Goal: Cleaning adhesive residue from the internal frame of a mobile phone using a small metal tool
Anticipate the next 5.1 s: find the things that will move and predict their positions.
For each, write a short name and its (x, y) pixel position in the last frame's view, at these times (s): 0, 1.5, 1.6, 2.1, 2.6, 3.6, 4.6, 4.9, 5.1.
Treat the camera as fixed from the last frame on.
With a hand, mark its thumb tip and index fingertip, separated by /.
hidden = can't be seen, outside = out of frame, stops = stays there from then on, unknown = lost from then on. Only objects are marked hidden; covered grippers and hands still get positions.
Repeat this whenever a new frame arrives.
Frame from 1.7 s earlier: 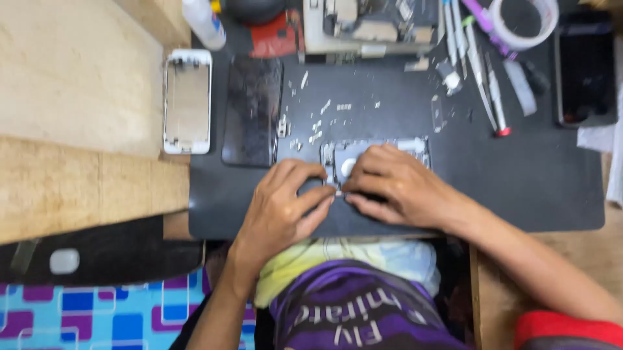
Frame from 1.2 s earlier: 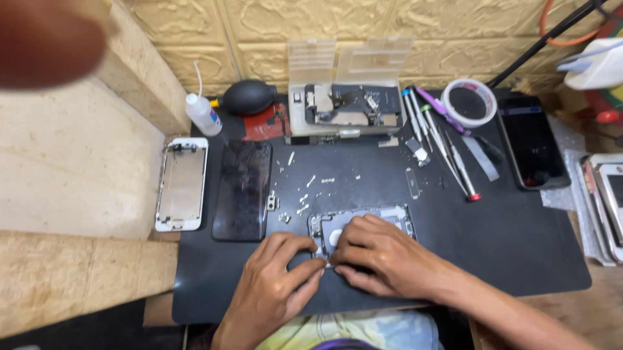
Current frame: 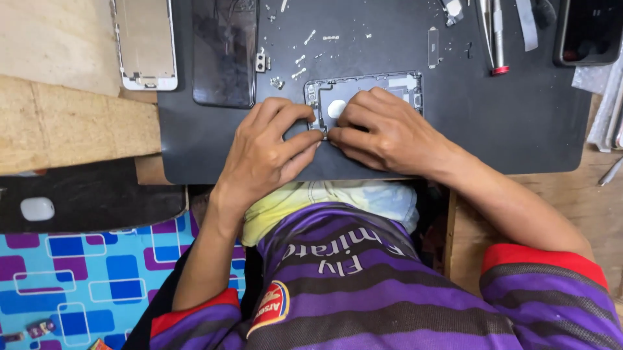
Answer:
left hand: (318, 137)/(317, 135) (317, 139)/(314, 141) (317, 140)/(314, 140) (315, 140)/(317, 138) (314, 142)/(318, 141) (316, 138)/(312, 136) (315, 139)/(311, 137) (318, 142)/(314, 131) (332, 151)/(318, 110)
right hand: (335, 137)/(333, 132) (331, 144)/(332, 133) (331, 145)/(331, 135) (330, 143)/(330, 135) (334, 144)/(332, 136) (351, 147)/(347, 121) (356, 130)/(361, 87) (354, 147)/(353, 105) (339, 152)/(334, 109)

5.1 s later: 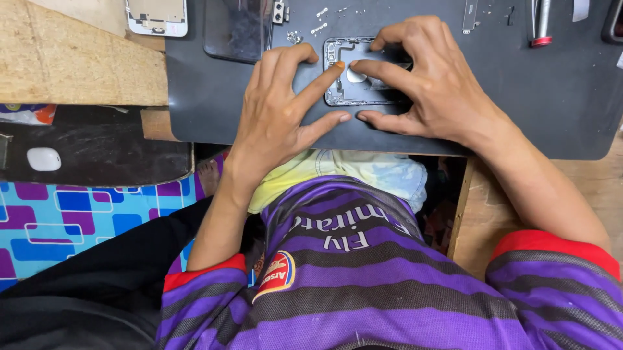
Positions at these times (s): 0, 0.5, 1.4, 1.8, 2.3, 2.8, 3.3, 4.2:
left hand: (350, 112)/(339, 64) (351, 109)/(337, 72) (349, 110)/(337, 72) (350, 110)/(338, 72) (349, 111)/(339, 72) (351, 111)/(336, 74) (349, 112)/(338, 72) (363, 97)/(346, 50)
right hand: (358, 114)/(357, 65) (345, 109)/(336, 62) (345, 106)/(338, 63) (346, 105)/(339, 58) (341, 104)/(343, 62) (342, 106)/(340, 63) (345, 103)/(340, 58) (373, 40)/(381, 29)

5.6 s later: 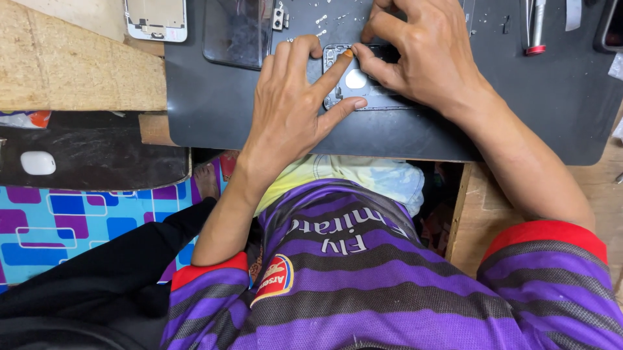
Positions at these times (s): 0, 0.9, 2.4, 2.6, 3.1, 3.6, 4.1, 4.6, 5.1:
left hand: (365, 98)/(349, 51) (366, 99)/(352, 48) (327, 100)/(317, 87) (326, 100)/(317, 88) (333, 105)/(326, 85) (347, 115)/(336, 79) (352, 116)/(336, 80) (364, 124)/(335, 83) (365, 130)/(334, 82)
right hand: (356, 40)/(374, 36) (390, 30)/(399, 35) (355, 41)/(365, 37) (355, 40)/(366, 37) (357, 67)/(357, 57) (354, 70)/(341, 66) (360, 71)/(339, 66) (374, 64)/(355, 61) (381, 54)/(358, 50)

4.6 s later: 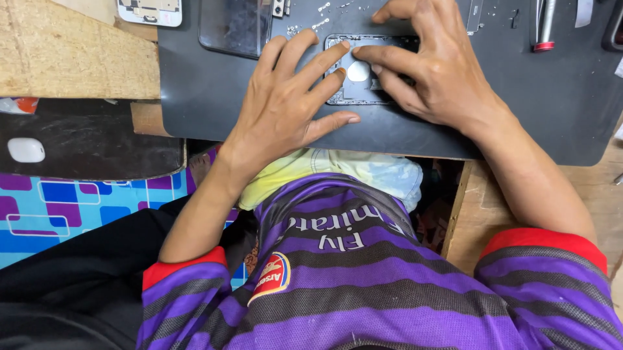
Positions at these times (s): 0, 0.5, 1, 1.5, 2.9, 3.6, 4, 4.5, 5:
small silver metal bracket: (293, 30) (293, 30) (293, 30) hidden (286, 32) (288, 46) (289, 46) (322, 43) (333, 59)
left hand: (366, 119)/(336, 75) (366, 124)/(335, 73) (364, 128)/(338, 74) (352, 131)/(335, 69) (279, 68)/(273, 63) (280, 69)/(272, 64) (281, 68)/(273, 63) (287, 70)/(279, 66) (332, 88)/(326, 81)
right hand: (378, 55)/(357, 52) (385, 45)/(361, 40) (396, 43)/(384, 26) (479, 14)/(467, 4) (298, 34)/(302, 32) (312, 34)/(310, 31) (300, 45)/(306, 39) (340, 44)/(341, 40) (345, 55)/(348, 51)

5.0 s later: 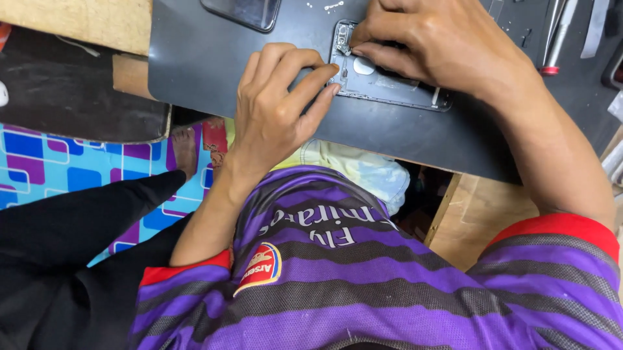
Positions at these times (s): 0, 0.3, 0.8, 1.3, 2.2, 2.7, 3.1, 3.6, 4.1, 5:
dark metal phone back housing: (393, 67) (395, 66) (394, 66) (394, 66) (390, 65) (391, 65) (391, 65) (390, 65) (391, 64) (407, 53)
small silver metal bracket: (344, 47) (344, 47) (345, 47) (345, 47) (338, 51) (339, 50) (338, 50) (338, 50) (343, 41) (350, 23)
left hand: (337, 78)/(332, 70) (338, 76)/(330, 69) (349, 81)/(345, 54) (352, 85)/(345, 57) (346, 82)/(333, 65) (349, 85)/(337, 61) (350, 85)/(336, 58) (351, 87)/(336, 60) (351, 91)/(339, 60) (347, 92)/(336, 34)
right hand: (355, 46)/(359, 42) (355, 47)/(357, 43) (377, 35)/(370, 44) (363, 32)/(357, 39) (348, 48)/(345, 43) (341, 45)/(347, 43) (346, 52)/(346, 43) (345, 50)/(347, 47) (348, 44)/(343, 46) (360, 38)/(346, 40)

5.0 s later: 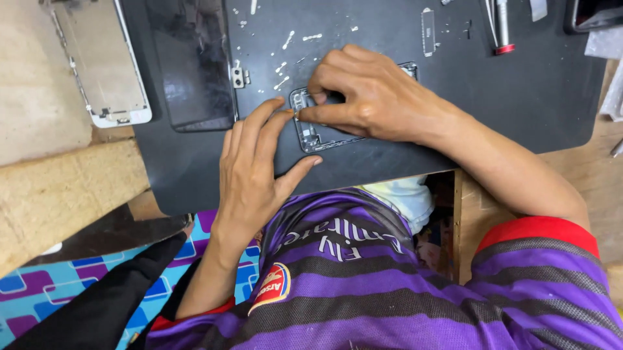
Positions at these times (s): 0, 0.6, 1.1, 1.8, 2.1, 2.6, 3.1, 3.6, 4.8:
dark metal phone back housing: (356, 108) (361, 118) (359, 129) (352, 131) (353, 130) (355, 130) (354, 130) (347, 134) (353, 139)
left hand: (321, 155)/(290, 115) (322, 154)/(296, 121) (313, 156)/(296, 138) (312, 158)/(295, 132) (313, 155)/(304, 126) (316, 156)/(305, 122) (315, 156)/(302, 121) (329, 161)/(302, 123) (377, 148)/(335, 94)
right hand: (311, 111)/(301, 114) (312, 108)/(304, 115) (317, 117)/(308, 117) (307, 121)/(304, 117) (311, 121)/(307, 115) (346, 104)/(348, 94) (352, 141)/(353, 97) (354, 172)/(369, 110) (344, 182)/(381, 122)

